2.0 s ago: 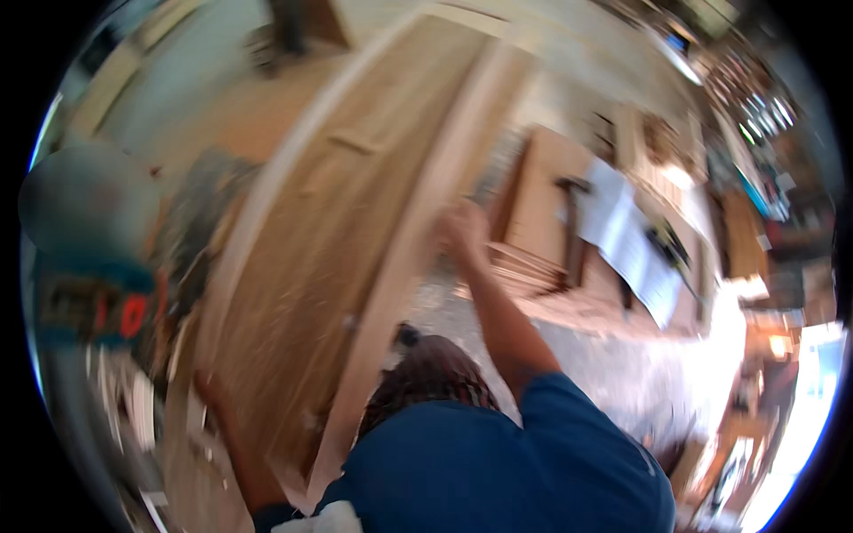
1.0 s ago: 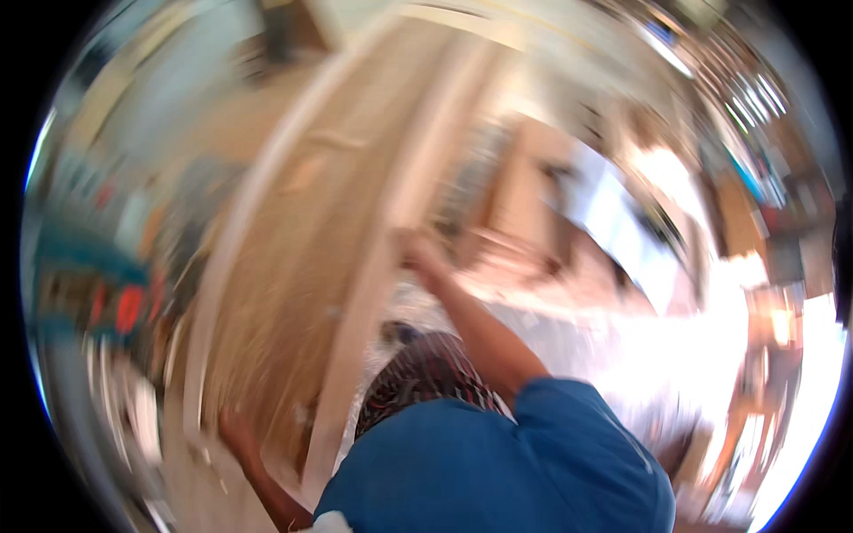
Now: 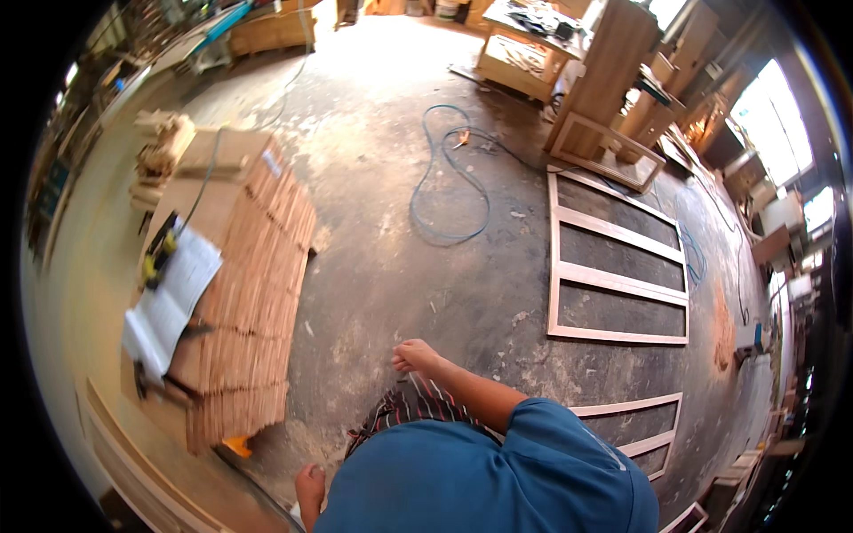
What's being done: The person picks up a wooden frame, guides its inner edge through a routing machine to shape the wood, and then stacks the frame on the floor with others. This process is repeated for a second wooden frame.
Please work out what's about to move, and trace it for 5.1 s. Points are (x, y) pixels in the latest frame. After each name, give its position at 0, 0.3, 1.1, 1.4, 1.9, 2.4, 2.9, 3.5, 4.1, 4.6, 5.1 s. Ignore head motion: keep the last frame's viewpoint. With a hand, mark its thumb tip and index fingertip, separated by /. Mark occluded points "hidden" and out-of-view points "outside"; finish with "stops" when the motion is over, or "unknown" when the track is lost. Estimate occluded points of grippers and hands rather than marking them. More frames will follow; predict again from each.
orange air blow gun with blue hose: (462, 137) (462, 137) (462, 137) (462, 137) (462, 137) (462, 137) (462, 137) (462, 137) (438, 74) (418, 104) (361, 186)
left hand: (320, 474)/(311, 469) (311, 425)/(306, 422) (300, 228)/(299, 230) (307, 226)/(302, 232) (345, 218)/(337, 225) (356, 212)/(350, 210) (355, 213)/(349, 211) (352, 215)/(347, 213) (323, 123)/(340, 118) (314, 192)/(323, 179) (339, 289)/(337, 275)
right hand: (390, 349)/(389, 355) (450, 298)/(448, 302) (453, 315)/(450, 320) (446, 256)/(444, 261) (426, 219)/(425, 227) (417, 232)/(424, 234) (399, 233)/(410, 232) (405, 232)/(417, 231) (360, 124)/(352, 128) (404, 93)/(414, 102) (406, 118)/(411, 126)

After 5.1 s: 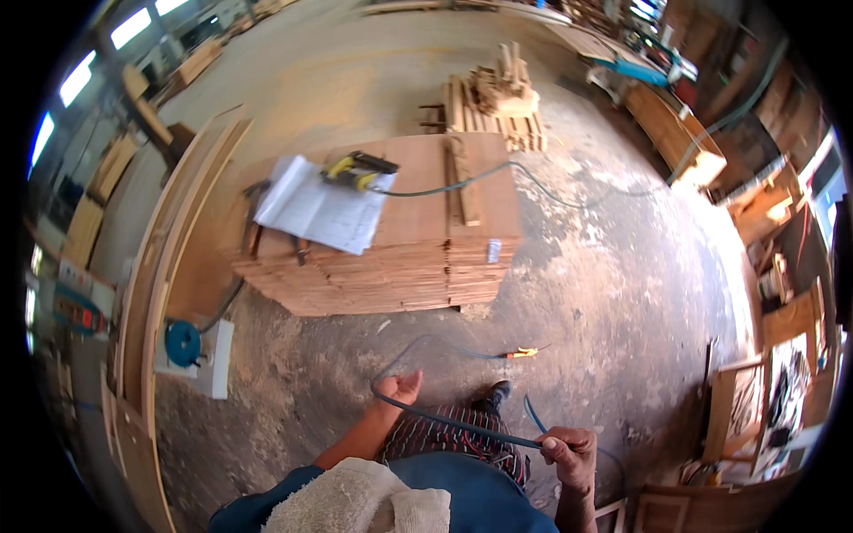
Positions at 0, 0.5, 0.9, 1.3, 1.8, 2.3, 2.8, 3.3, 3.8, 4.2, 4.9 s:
long pale wooden frame: (157, 260) (157, 260) (157, 260) (157, 260) (157, 260) (157, 260) (157, 260) (163, 312) (164, 300) (164, 301) (155, 313)
orange air blow gun with blue hose: (521, 353) (419, 380) (221, 459) outside (216, 363) (285, 364) (251, 301) (162, 340) (165, 245) (159, 304) (178, 317)
left hand: (397, 372)/(410, 367) (263, 414)/(278, 403) (242, 498)/(247, 492) (187, 512)/(187, 502) (200, 424)/(214, 420) (177, 387)/(191, 382) (157, 405)/(169, 398) (173, 418)/(157, 408) (174, 413)/(160, 401) (171, 406)/(163, 398) (148, 399)/(143, 394)
right hand: (547, 442)/(540, 446) (634, 332)/(634, 316) (623, 268)/(632, 264) (495, 271)/(502, 260) (206, 363)/(218, 361) (294, 367)/(304, 366) (257, 288)/(258, 295) (152, 339)/(151, 334) (166, 251)/(171, 246) (158, 306)/(166, 301) (173, 322)/(181, 323)

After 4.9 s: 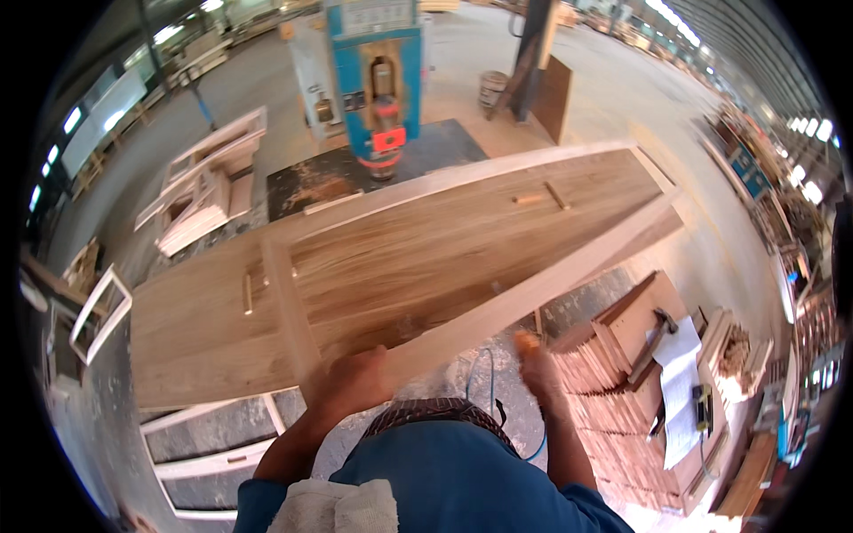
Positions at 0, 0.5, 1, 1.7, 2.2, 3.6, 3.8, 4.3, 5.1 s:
long pale wooden frame: (460, 256) (472, 248) (457, 258) (461, 259) (468, 262) (485, 244) (471, 248) (465, 263) (444, 265)
orange air blow gun with blue hose: (525, 344) (611, 363) (449, 327) (425, 241) (522, 410) (672, 395) (672, 395) hidden hidden
left hand: (386, 387)/(377, 365) (382, 388)/(377, 366) (391, 386)/(393, 364) (397, 387)/(398, 363) (381, 382)/(379, 366) (341, 384)/(322, 364) (303, 372)/(278, 366) (315, 371)/(290, 363) (323, 341)/(293, 337)
right hand: (521, 348)/(516, 349) (600, 360)/(606, 360) (448, 337)/(462, 331) (427, 253)/(438, 245) (518, 410)/(514, 406) (660, 332)/(664, 332) (633, 281)/(629, 285) (596, 242)/(596, 253) (600, 234)/(599, 247)

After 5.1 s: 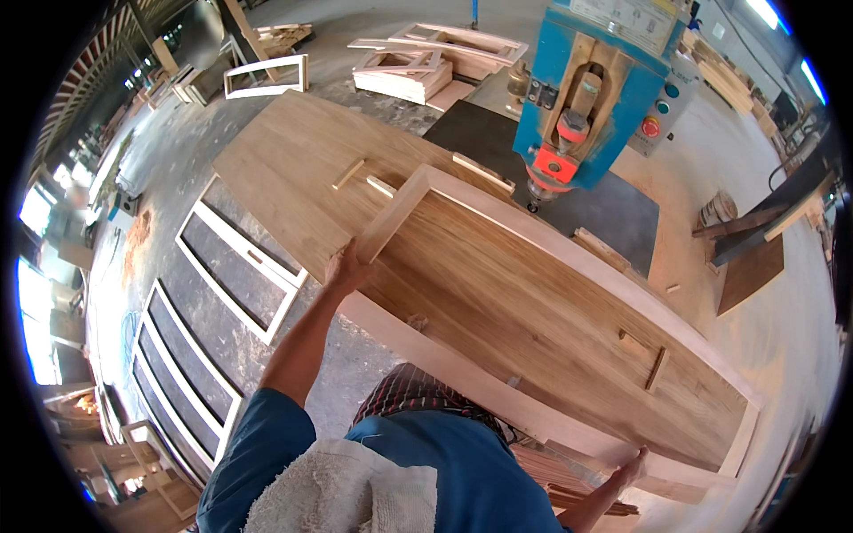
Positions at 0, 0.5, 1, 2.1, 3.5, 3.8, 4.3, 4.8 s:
long pale wooden frame: (526, 317) (535, 305) (518, 315) (546, 319) (555, 320) (551, 316) (554, 313) (559, 322)
left hand: (369, 267)/(355, 239) (376, 256)/(361, 226) (309, 277)/(313, 286) (379, 265)/(358, 244) (381, 239)/(362, 221) (386, 242)/(366, 223) (396, 226)/(383, 202) (463, 178)/(468, 165)
right hand: (647, 442)/(634, 449) (646, 443)/(635, 449) (633, 476)/(620, 476) (622, 476)/(620, 469) (633, 449)/(636, 467) (637, 449)/(637, 466) (632, 451)/(640, 469) (485, 402)/(516, 378)

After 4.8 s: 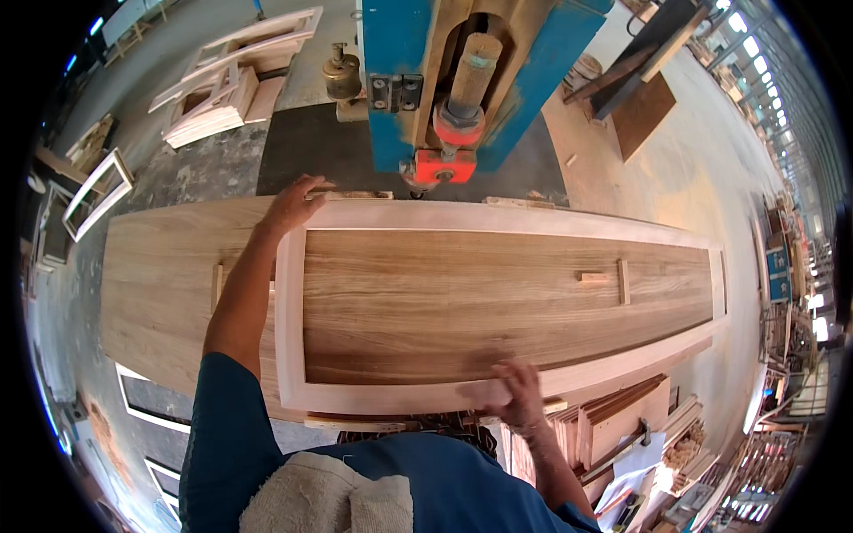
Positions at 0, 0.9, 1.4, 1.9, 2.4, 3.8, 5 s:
long pale wooden frame: (513, 300) (497, 301) (499, 304) (496, 308) (512, 309) (473, 291) (481, 297)
long wooden jig board with stop blocks: (420, 304) (420, 304) (420, 304) (420, 304) (420, 304) (380, 291) (393, 292)
left hand: (329, 202)/(326, 182) (337, 243)/(328, 194) (349, 240)/(335, 199) (347, 242)/(332, 201) (345, 242)/(334, 200) (362, 195)/(350, 198) (362, 199)/(351, 203)
right hand: (489, 403)/(503, 369) (434, 418)/(441, 385) (428, 420)/(428, 388) (507, 284)/(519, 261) (514, 202)/(525, 210) (529, 199)/(533, 202) (519, 196)/(528, 207)

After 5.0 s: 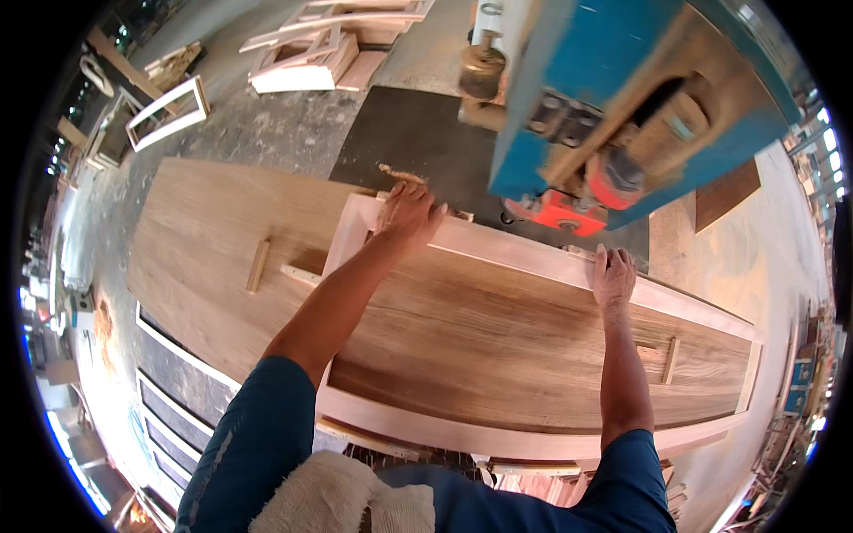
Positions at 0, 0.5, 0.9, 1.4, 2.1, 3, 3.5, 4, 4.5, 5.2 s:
long pale wooden frame: (533, 344) (548, 346) (547, 350) (545, 352) (549, 356) (557, 354) (560, 353) (557, 352) (553, 353) (550, 356)
long wooden jig board with stop blocks: (450, 320) (477, 329) (480, 338) (483, 343) (496, 350) (506, 343) (509, 339) (504, 340) (494, 342) (492, 350)
left hand: (440, 206)/(427, 207) (431, 199)/(417, 205) (434, 205)/(424, 208) (424, 220)/(409, 210) (426, 222)/(417, 215) (416, 224)/(408, 215) (409, 222)/(401, 212) (412, 219)/(403, 208) (426, 216)/(418, 205) (431, 216)/(421, 204)

